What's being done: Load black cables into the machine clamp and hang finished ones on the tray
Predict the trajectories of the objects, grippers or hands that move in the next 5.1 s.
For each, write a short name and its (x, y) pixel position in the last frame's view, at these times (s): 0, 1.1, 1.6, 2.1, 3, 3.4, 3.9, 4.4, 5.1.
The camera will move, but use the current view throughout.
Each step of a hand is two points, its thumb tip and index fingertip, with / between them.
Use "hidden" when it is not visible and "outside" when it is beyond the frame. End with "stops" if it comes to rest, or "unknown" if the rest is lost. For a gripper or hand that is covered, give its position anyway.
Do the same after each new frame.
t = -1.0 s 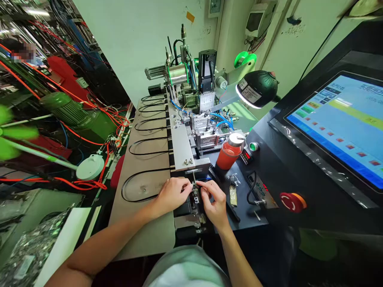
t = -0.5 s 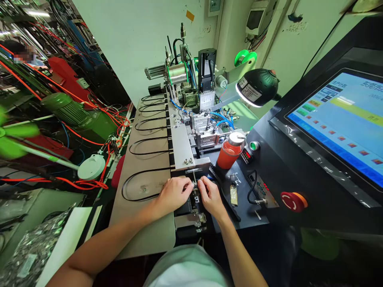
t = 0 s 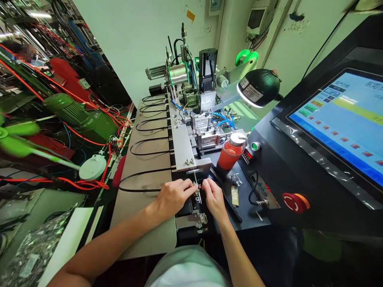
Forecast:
black cable: (120, 185) (121, 188) (126, 167) stops
black cable: hidden hidden hidden (77, 203) (116, 201) (111, 209) (115, 209) (114, 209) (113, 205)
left hand: (190, 189)/(195, 188) (181, 187)/(180, 190) (99, 199)/(95, 198) (88, 193)/(89, 195) (199, 199)/(198, 204) (199, 190)/(198, 197) (191, 184)/(192, 192) (192, 184)/(192, 191) (191, 191)/(196, 189)
right hand: (204, 181)/(204, 191) (220, 198)/(213, 200) unknown

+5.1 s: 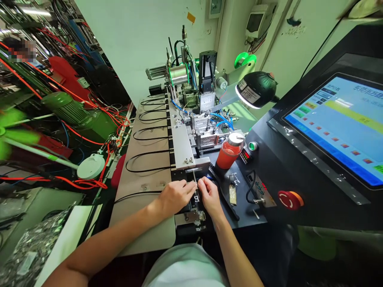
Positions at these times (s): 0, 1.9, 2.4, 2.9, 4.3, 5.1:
black cable: (114, 203) hidden hidden hidden (124, 193) (120, 189)

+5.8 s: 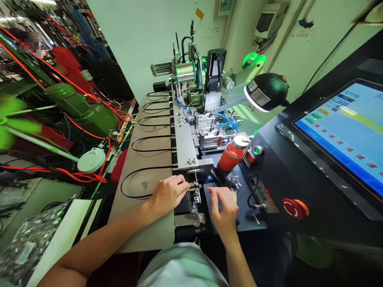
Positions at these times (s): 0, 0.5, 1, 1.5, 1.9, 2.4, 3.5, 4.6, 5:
black cable: (121, 187) (126, 167) stops
black cable: hidden hidden (76, 184) (117, 199) (118, 199) (114, 208) (114, 208) (115, 196) (155, 177)
left hand: (187, 187)/(187, 190) (101, 169)/(104, 170) (86, 173)/(88, 173) (202, 196)/(201, 201) (201, 199)/(199, 204) (204, 192)/(200, 200) (195, 183)/(192, 191) (187, 187)/(185, 190) (150, 177)/(149, 184)

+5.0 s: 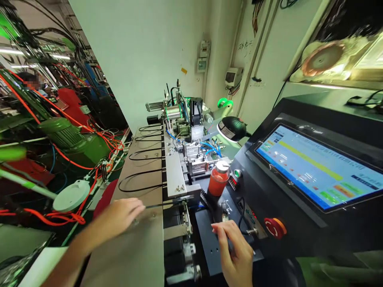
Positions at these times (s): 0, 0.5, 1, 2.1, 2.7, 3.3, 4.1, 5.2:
black cable: (145, 207) (139, 205) (131, 203) (121, 225) (113, 222) (113, 221) (108, 218) (110, 219)
right hand: (220, 229)/(212, 232) (218, 222)/(210, 229) (216, 224)/(207, 229) (197, 222)/(195, 231) (206, 217)/(205, 227) (203, 218)/(203, 229) (192, 208)/(193, 220) (205, 218)/(198, 220)

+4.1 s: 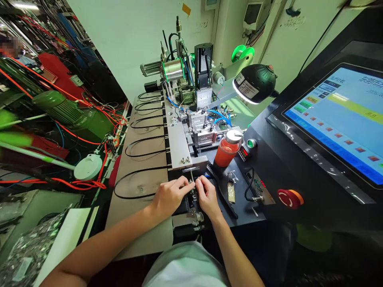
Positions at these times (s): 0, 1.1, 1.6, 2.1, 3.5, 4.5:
black cable: (114, 189) (116, 190) (119, 170) stops
black cable: hidden hidden hidden (75, 199) (106, 210) (108, 213)
left hand: (187, 186)/(194, 185) (184, 186)/(183, 190) (98, 178)/(100, 180) (83, 185)/(85, 188) (195, 190)/(194, 198) (189, 182)/(190, 189)
right hand: (197, 179)/(199, 190) (212, 188)/(204, 190) unknown

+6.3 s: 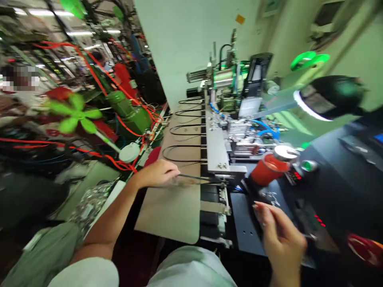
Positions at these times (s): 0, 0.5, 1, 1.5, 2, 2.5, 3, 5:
black cable: (180, 175) (174, 171) (165, 164) (160, 175) (163, 181) (160, 178) (156, 176) (157, 168)
right hand: (262, 210)/(255, 206) (257, 206)/(251, 204) (254, 209)/(247, 206) (237, 203)/(234, 208) (239, 200)/(236, 207) (242, 198)/(236, 201) (245, 195)/(239, 201) unknown

